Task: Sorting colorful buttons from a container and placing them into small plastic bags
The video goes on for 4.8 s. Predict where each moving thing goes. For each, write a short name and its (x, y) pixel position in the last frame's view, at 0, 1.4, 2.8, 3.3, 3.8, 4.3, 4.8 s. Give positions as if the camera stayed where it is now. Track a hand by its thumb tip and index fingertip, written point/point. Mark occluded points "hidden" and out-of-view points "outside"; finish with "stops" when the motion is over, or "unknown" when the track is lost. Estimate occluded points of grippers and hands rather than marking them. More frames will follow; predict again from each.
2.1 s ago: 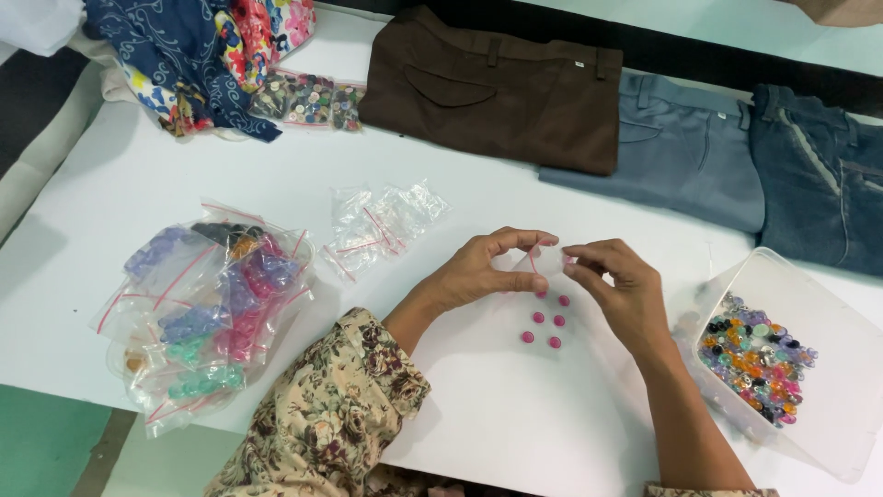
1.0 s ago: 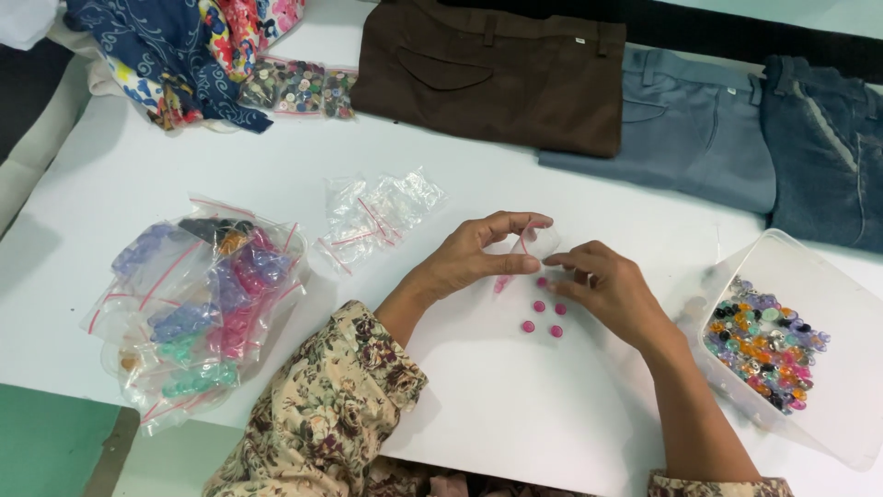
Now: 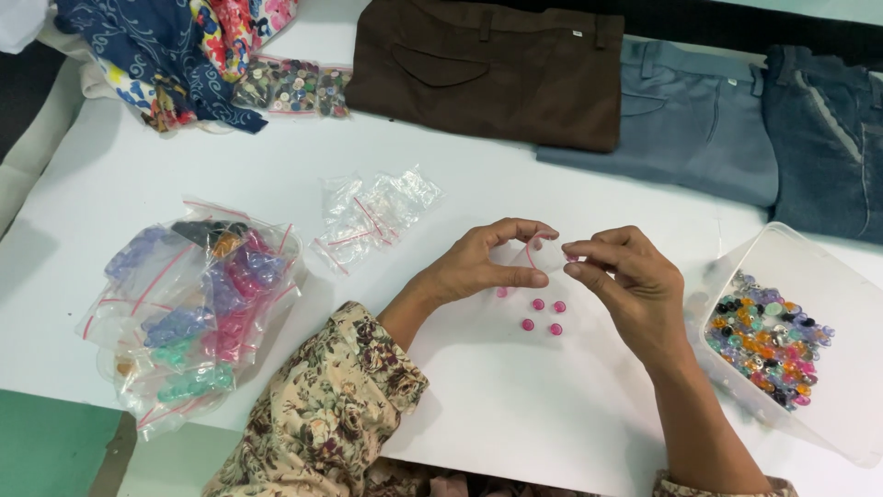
small clear zip bag: (531, 262) (515, 248) (496, 224) (526, 255) (541, 274) (529, 266) (524, 257)
pink button: (527, 324) (527, 324) hidden (574, 267) hidden hidden hidden
left hand: (549, 287)/(553, 236) (527, 261)/(536, 212) (501, 230)/(515, 186) (534, 273)/(549, 226) (543, 289)/(571, 256) (518, 245)/(566, 237) (512, 232)/(558, 227)
right hand: (572, 267)/(572, 248) (546, 307)/(538, 289) (517, 336)/(511, 324) (571, 280)/(570, 262) (585, 271)/(584, 254) (599, 254)/(595, 238) (534, 286)/(544, 258)

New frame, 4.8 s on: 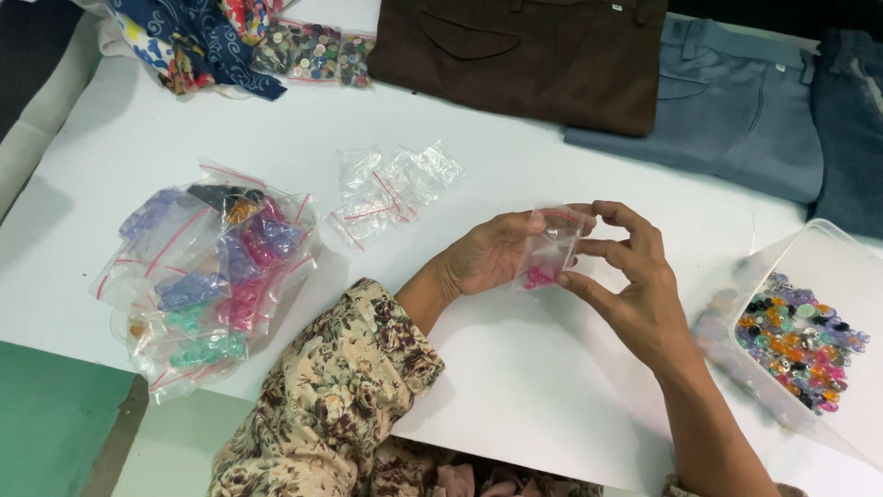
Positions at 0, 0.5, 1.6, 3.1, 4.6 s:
small clear zip bag: (550, 248) (596, 219) (597, 214) (600, 228) (597, 228)
left hand: (541, 221)/(589, 219) (578, 266)/(581, 240) (581, 259)/(577, 244) (573, 240)/(565, 249) (574, 247)/(571, 245)
right hand: (559, 279)/(571, 251) (608, 243)/(616, 240) (591, 241)/(589, 236) (578, 244)/(578, 241) (566, 249)/(572, 245)

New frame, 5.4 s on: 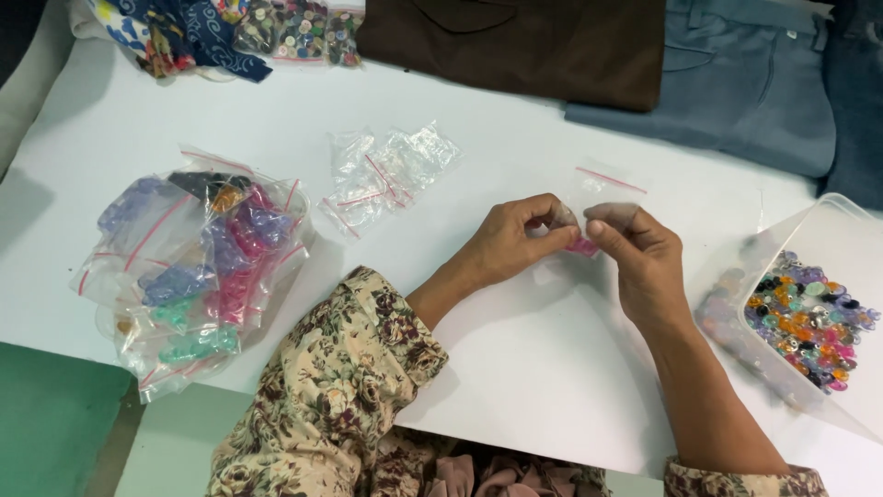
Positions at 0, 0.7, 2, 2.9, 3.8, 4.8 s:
small clear zip bag: (600, 207) (575, 232) (574, 226) (571, 221) (579, 228) (578, 241)
left hand: (580, 235)/(571, 233) (574, 228)/(568, 218) (569, 214)/(569, 208) (565, 205)/(564, 201) (578, 220)/(576, 217) (578, 221)/(579, 218)
right hand: (586, 225)/(589, 216) (565, 232)/(571, 229) (530, 251)/(532, 250) (546, 247)/(548, 244) (603, 220)/(605, 217) (544, 253)/(547, 247)

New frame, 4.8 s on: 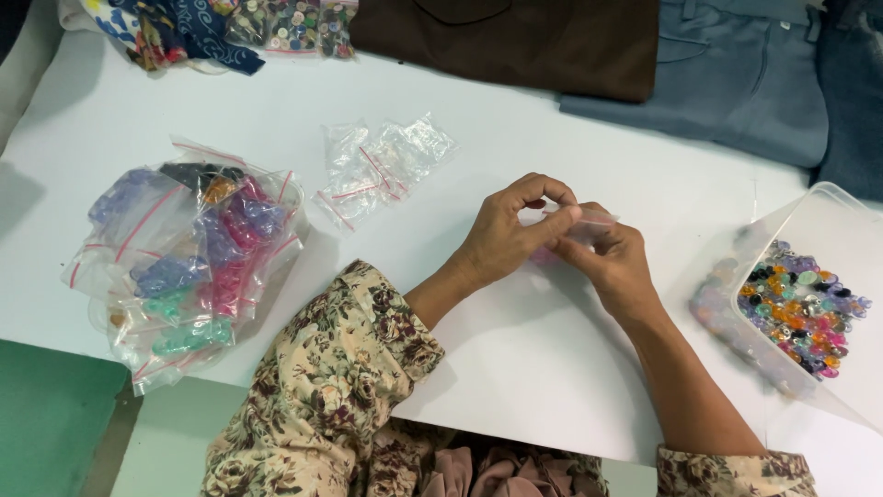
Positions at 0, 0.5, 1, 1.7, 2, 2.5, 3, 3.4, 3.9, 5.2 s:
small clear zip bag: (573, 231) (579, 220) (581, 213) (585, 203) (585, 197) (578, 207) (567, 226) (570, 230) (551, 227) (132, 258)
left hand: (573, 211)/(574, 208) (574, 224)/(567, 214) (574, 221)/(567, 217) (560, 214)/(557, 207) (559, 217)/(558, 213) (569, 222)/(564, 209) (578, 229)/(576, 211) (574, 217)/(574, 212) (547, 191)/(546, 192) (112, 291)/(107, 296)
right hand: (539, 244)/(542, 237) (535, 243)/(539, 241) (543, 234)/(544, 238) (568, 214)/(564, 230) (573, 212)/(565, 218) (592, 209)/(586, 212) (586, 217)/(586, 210) (557, 236)/(560, 226) (527, 253)/(529, 252) (121, 220)/(116, 205)

